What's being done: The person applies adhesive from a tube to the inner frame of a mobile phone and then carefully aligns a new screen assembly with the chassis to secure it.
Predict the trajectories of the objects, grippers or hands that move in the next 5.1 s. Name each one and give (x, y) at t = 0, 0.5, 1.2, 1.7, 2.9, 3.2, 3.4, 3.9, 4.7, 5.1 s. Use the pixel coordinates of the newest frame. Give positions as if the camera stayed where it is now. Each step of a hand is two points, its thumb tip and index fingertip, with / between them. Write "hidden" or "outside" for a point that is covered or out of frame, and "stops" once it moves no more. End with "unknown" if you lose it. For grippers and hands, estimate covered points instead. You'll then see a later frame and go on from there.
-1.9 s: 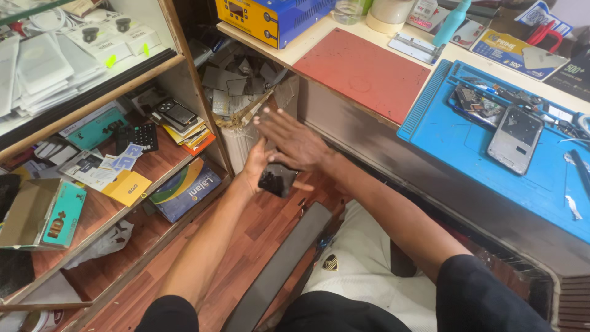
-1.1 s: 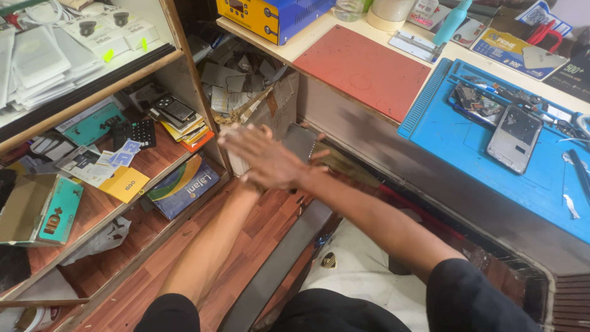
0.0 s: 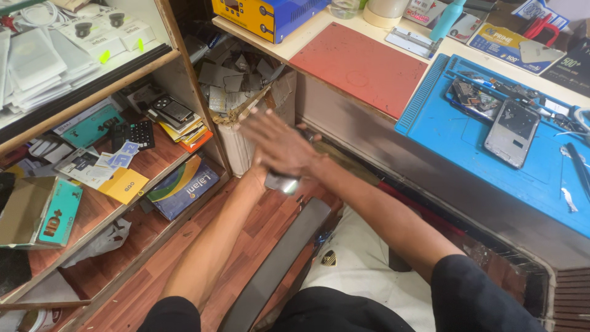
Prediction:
phone screen assembly with orange flex cable: (288, 171) (296, 143) (404, 108) (540, 150) (554, 162) (559, 167) (560, 167) (554, 142) (561, 156) (561, 151)
left hand: (262, 118)/(304, 125) (282, 129)/(278, 117) (370, 58)/(379, 79) (557, 115)/(548, 114) (577, 128)/(571, 126) (579, 135)/(585, 129) (581, 130)/(589, 123) (571, 103)/(565, 103) (582, 127)/(582, 121) (580, 121)/(570, 117)
right hand: (254, 157)/(237, 126) (296, 120)/(293, 124) (419, 81)/(406, 91) (557, 115)/(535, 121) (585, 123)/(559, 130) (583, 120)/(542, 129) (583, 113)/(541, 127) (581, 122)/(554, 119) (586, 119)/(544, 125) (589, 134)/(566, 127)

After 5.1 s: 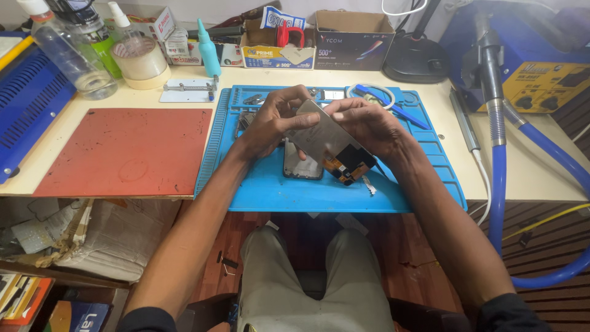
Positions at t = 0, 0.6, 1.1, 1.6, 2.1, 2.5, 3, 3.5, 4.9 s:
phone screen assembly with orange flex cable: (329, 142) (317, 126) (300, 119) (293, 155) (297, 147) (299, 142) (294, 139) (294, 139) (299, 134)
left hand: (316, 118)/(313, 114) (304, 101)/(302, 96) (272, 82)/(277, 82) (313, 121)/(338, 126) (317, 136)/(329, 110) (313, 138)/(325, 98) (314, 131)/(327, 90) (314, 129)/(331, 91) (306, 105)/(306, 81)
right hand: (340, 115)/(326, 115) (336, 108)/(325, 117) (335, 108)/(328, 118) (327, 125)/(324, 132) (342, 100)/(337, 110) (342, 101)/(331, 108) (346, 108)/(328, 102) (344, 105)/(330, 104) (320, 130)/(311, 107)

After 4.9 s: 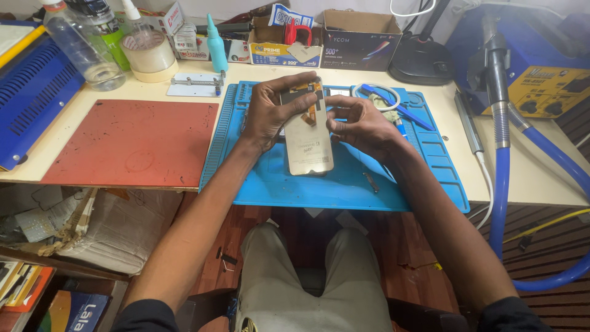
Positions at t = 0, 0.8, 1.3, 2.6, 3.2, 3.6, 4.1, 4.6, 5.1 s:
phone screen assembly with orange flex cable: (307, 129) (295, 108) (321, 103) (351, 104) (335, 127) stops
gray phone chassis frame: (318, 164) (318, 164) (318, 164) (292, 127) (268, 136) (249, 125) (232, 114) (210, 82) (213, 70)
blue and white adhesive tube: (291, 17) (291, 17) (291, 17) (291, 17) (291, 17) (291, 17) (297, 45) hidden hidden
left hand: (314, 101)/(314, 78) (293, 83)/(282, 58) (309, 105)/(294, 90) (308, 110)/(289, 78) (294, 116)/(300, 115) (276, 99)/(281, 95) (272, 85)/(279, 93) (257, 57)/(266, 69) (244, 36)/(265, 56)
right hand: (327, 126)/(318, 104) (334, 136)/(322, 89) (361, 80)/(350, 81) (375, 104)/(362, 86) (341, 136)/(331, 134) (326, 99)/(317, 92) (315, 51)/(312, 34) (297, 16)/outside (273, 35)/(273, 27)

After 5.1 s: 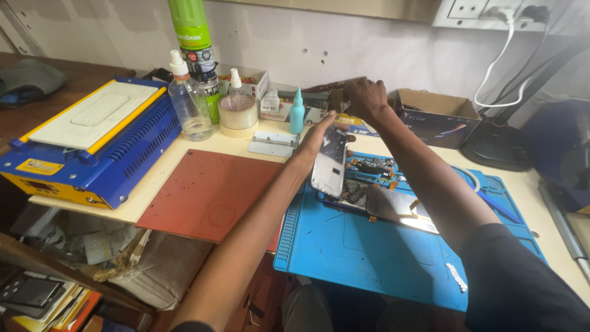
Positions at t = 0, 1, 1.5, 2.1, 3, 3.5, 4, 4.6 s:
gray phone chassis frame: (330, 161) (332, 160) (369, 188) (384, 223) (380, 223) (381, 216) (393, 223) (397, 225)
blue and white adhesive tube: hidden (383, 61) (437, 144) (468, 215) (472, 238) (467, 226) (488, 219) (475, 217)
small white tube cap: hidden hidden (407, 172) (397, 222) (393, 220) (393, 206) (417, 184) (414, 177)
left hand: (333, 112)/(347, 129) (338, 116)/(346, 125) (389, 147)/(401, 139) (426, 203)/(419, 186) (423, 204)/(418, 188) (397, 171)/(411, 178) (418, 194)/(421, 182) (420, 191)/(425, 173)
right hand: (349, 106)/(350, 99) (399, 46)/(408, 33) (441, 116)/(448, 117) (464, 174)/(443, 166) (444, 202)/(441, 183) (449, 193)/(445, 177) (458, 186)/(452, 186) (451, 185)/(438, 177)

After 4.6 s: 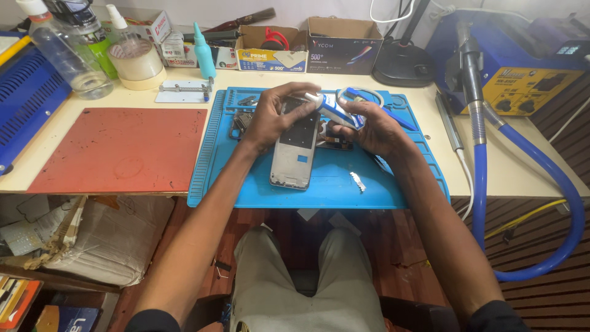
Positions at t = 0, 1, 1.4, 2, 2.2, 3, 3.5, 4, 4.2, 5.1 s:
gray phone chassis frame: (296, 144) (289, 161) (289, 161) (289, 161) (289, 161) (292, 124) (294, 128) (309, 124) (306, 121) (301, 120)
blue and white adhesive tube: (339, 112) (334, 101) (341, 103) (362, 92) (362, 91) (354, 87) (318, 137) (324, 121) (323, 120) (305, 118)
small white tube cap: (312, 98) (305, 95) (305, 101) (299, 101) (301, 102) hidden hidden hidden hidden hidden
left hand: (314, 108)/(318, 90) (311, 100)/(305, 88) (311, 104)/(308, 100) (302, 98)/(296, 112) (305, 102)/(301, 101) (294, 99)/(295, 80) (279, 84)/(307, 80) (317, 86)/(342, 89) (310, 83)/(334, 85) (306, 79)/(326, 96)
right hand: (344, 99)/(338, 97) (342, 99)/(338, 97) (341, 101)/(339, 100) (365, 87)/(363, 86) (367, 86)/(366, 84) (366, 87)/(360, 75) (334, 140)/(316, 126) (330, 126)/(324, 110) (328, 125)/(325, 111) (312, 120)/(308, 106)

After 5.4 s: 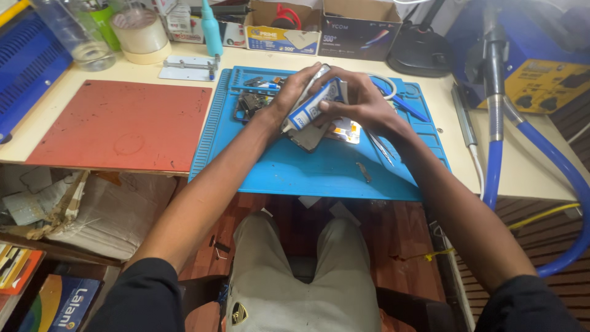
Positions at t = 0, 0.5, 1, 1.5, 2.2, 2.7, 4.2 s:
gray phone chassis frame: (312, 108) (313, 110) (303, 119) stops
blue and white adhesive tube: (314, 104) (321, 103) (314, 115) (311, 123) (310, 124) (311, 120) (318, 111)
left hand: (316, 65)/(338, 85) (315, 65)/(341, 77) (306, 59)/(324, 76) stops
right hand: (320, 108)/(316, 93) (332, 106)/(326, 93) (324, 115)/(319, 100) (319, 124)/(312, 110) (318, 123)/(311, 109) (320, 121)/(315, 104) (327, 112)/(321, 97)

